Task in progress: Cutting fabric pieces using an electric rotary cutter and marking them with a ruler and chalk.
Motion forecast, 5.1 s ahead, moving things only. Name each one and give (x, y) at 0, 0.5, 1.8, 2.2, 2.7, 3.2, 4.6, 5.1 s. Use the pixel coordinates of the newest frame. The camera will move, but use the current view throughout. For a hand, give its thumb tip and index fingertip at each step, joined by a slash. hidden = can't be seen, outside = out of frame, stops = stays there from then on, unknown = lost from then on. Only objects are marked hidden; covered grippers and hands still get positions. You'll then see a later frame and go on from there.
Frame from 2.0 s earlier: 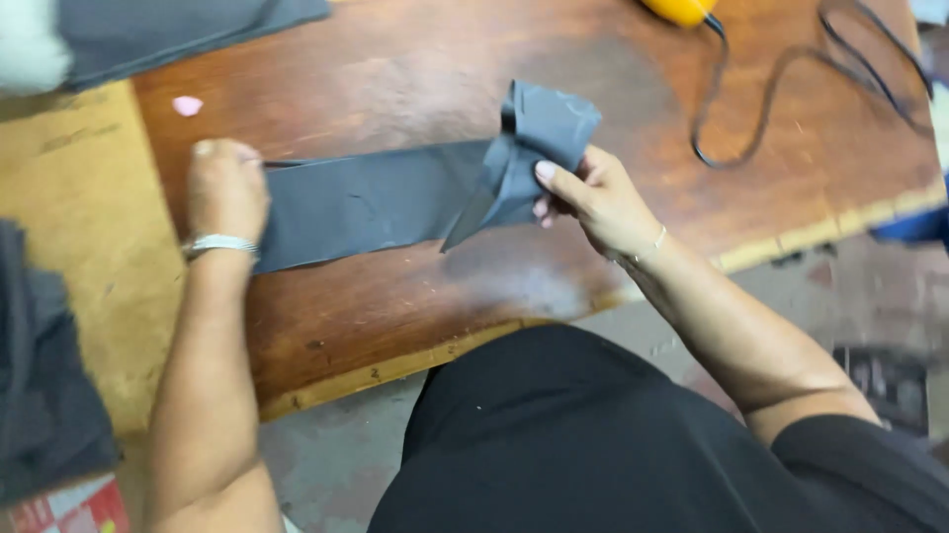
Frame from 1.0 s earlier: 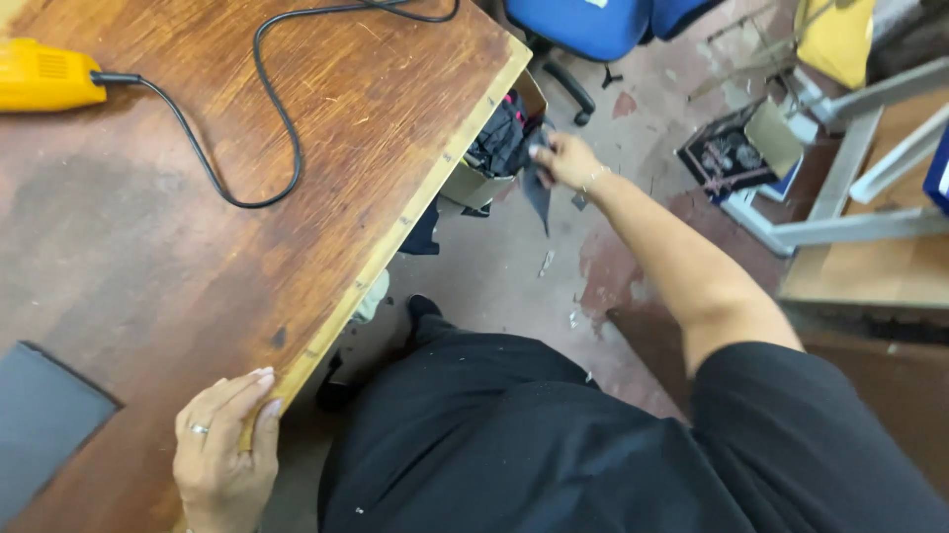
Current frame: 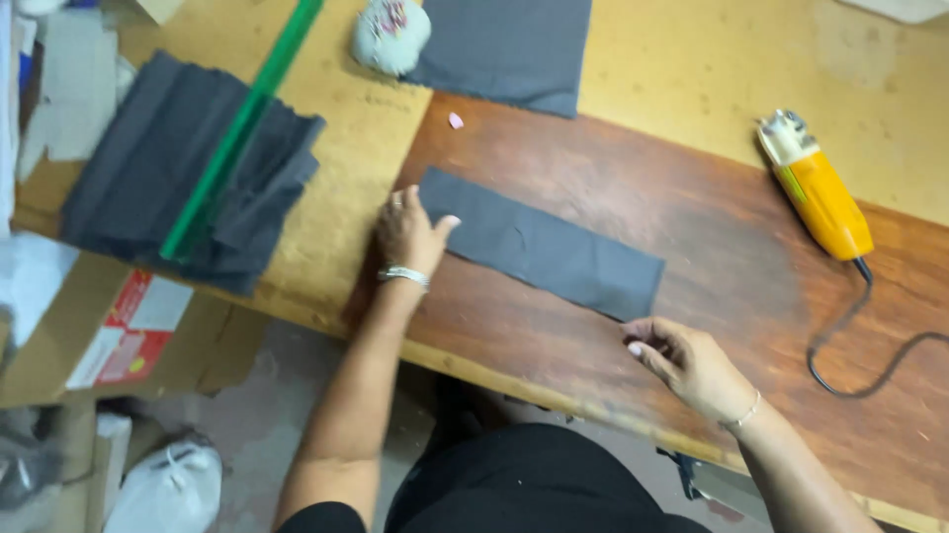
long gray fabric strip: (540, 247) (484, 232) (373, 134) (373, 134) (373, 134) (343, 123) (568, 259) (590, 248)
large gray fabric piece with jagged edge: (504, 44) (504, 44) (576, 242) (598, 266) (603, 279) stops
left hand: (448, 221)/(412, 191) (389, 187)/(380, 183) (468, 260)/(465, 245) (483, 284)/(470, 259) (325, 140)/(314, 136) (275, 57)/(260, 55) (475, 241)/(453, 209) (471, 229)/(461, 199)
right hand: (630, 350)/(625, 338) (576, 110)/(599, 110) (709, 325)/(725, 327) (705, 318)/(727, 313) (709, 316)/(730, 299) (646, 298)/(651, 282) (667, 277)/(691, 268) (713, 275)/(726, 270)

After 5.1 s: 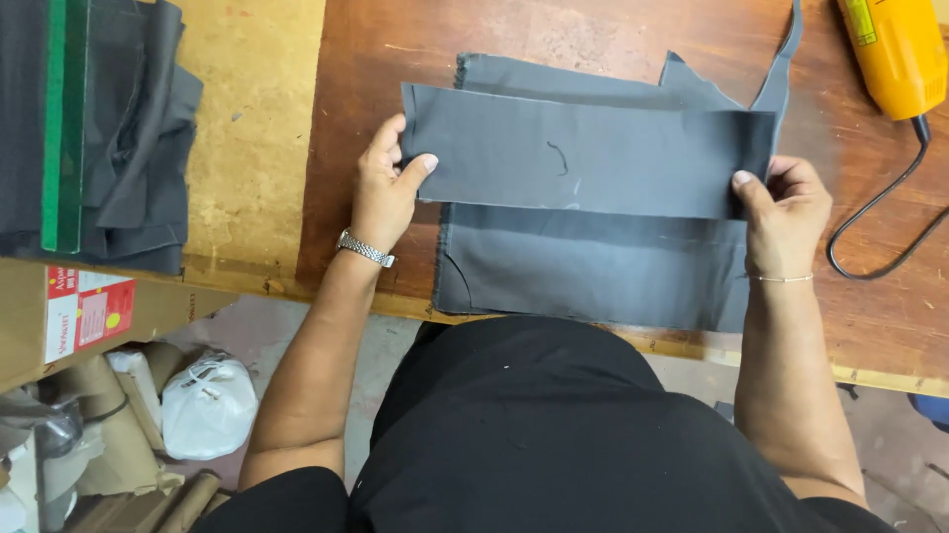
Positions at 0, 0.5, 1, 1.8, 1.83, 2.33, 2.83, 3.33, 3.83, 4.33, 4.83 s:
long gray fabric strip: (586, 154) (566, 158) (647, 195) (613, 178) (610, 179) (654, 203) (706, 153) (520, 203) (528, 205) (520, 204) (518, 202)
left hand: (433, 159)/(412, 117) (537, 174)/(551, 124) (533, 170)/(527, 133) (593, 264)/(604, 210) (597, 270)/(605, 203) (636, 228)/(625, 152) (468, 207)/(468, 177) (406, 175)/(395, 145) (523, 242)/(560, 180) (447, 203)/(451, 176) (407, 190)/(382, 192)
right hand: (738, 177)/(756, 169) (586, 193)/(633, 110) (645, 202)/(678, 114) (624, 213)/(637, 217) (616, 217)/(629, 220) (664, 201)/(679, 158) (875, 134)/outside (663, 212)/(686, 207) (608, 244)/(608, 249) (651, 202)/(673, 192) (664, 197)/(679, 188)

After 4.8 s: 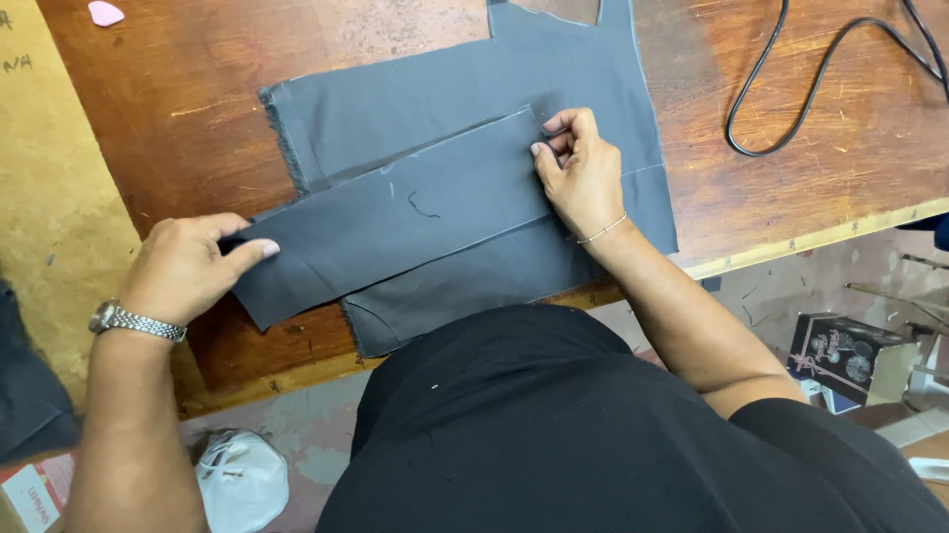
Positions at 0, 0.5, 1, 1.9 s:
long gray fabric strip: (393, 213) (391, 212) (391, 212) outside
left hand: (273, 248)/(248, 260) (270, 240)/(245, 257) (270, 251)/(236, 222) outside
right hand: (540, 147)/(551, 132) (537, 148)/(548, 131) (539, 163)/(547, 143) outside

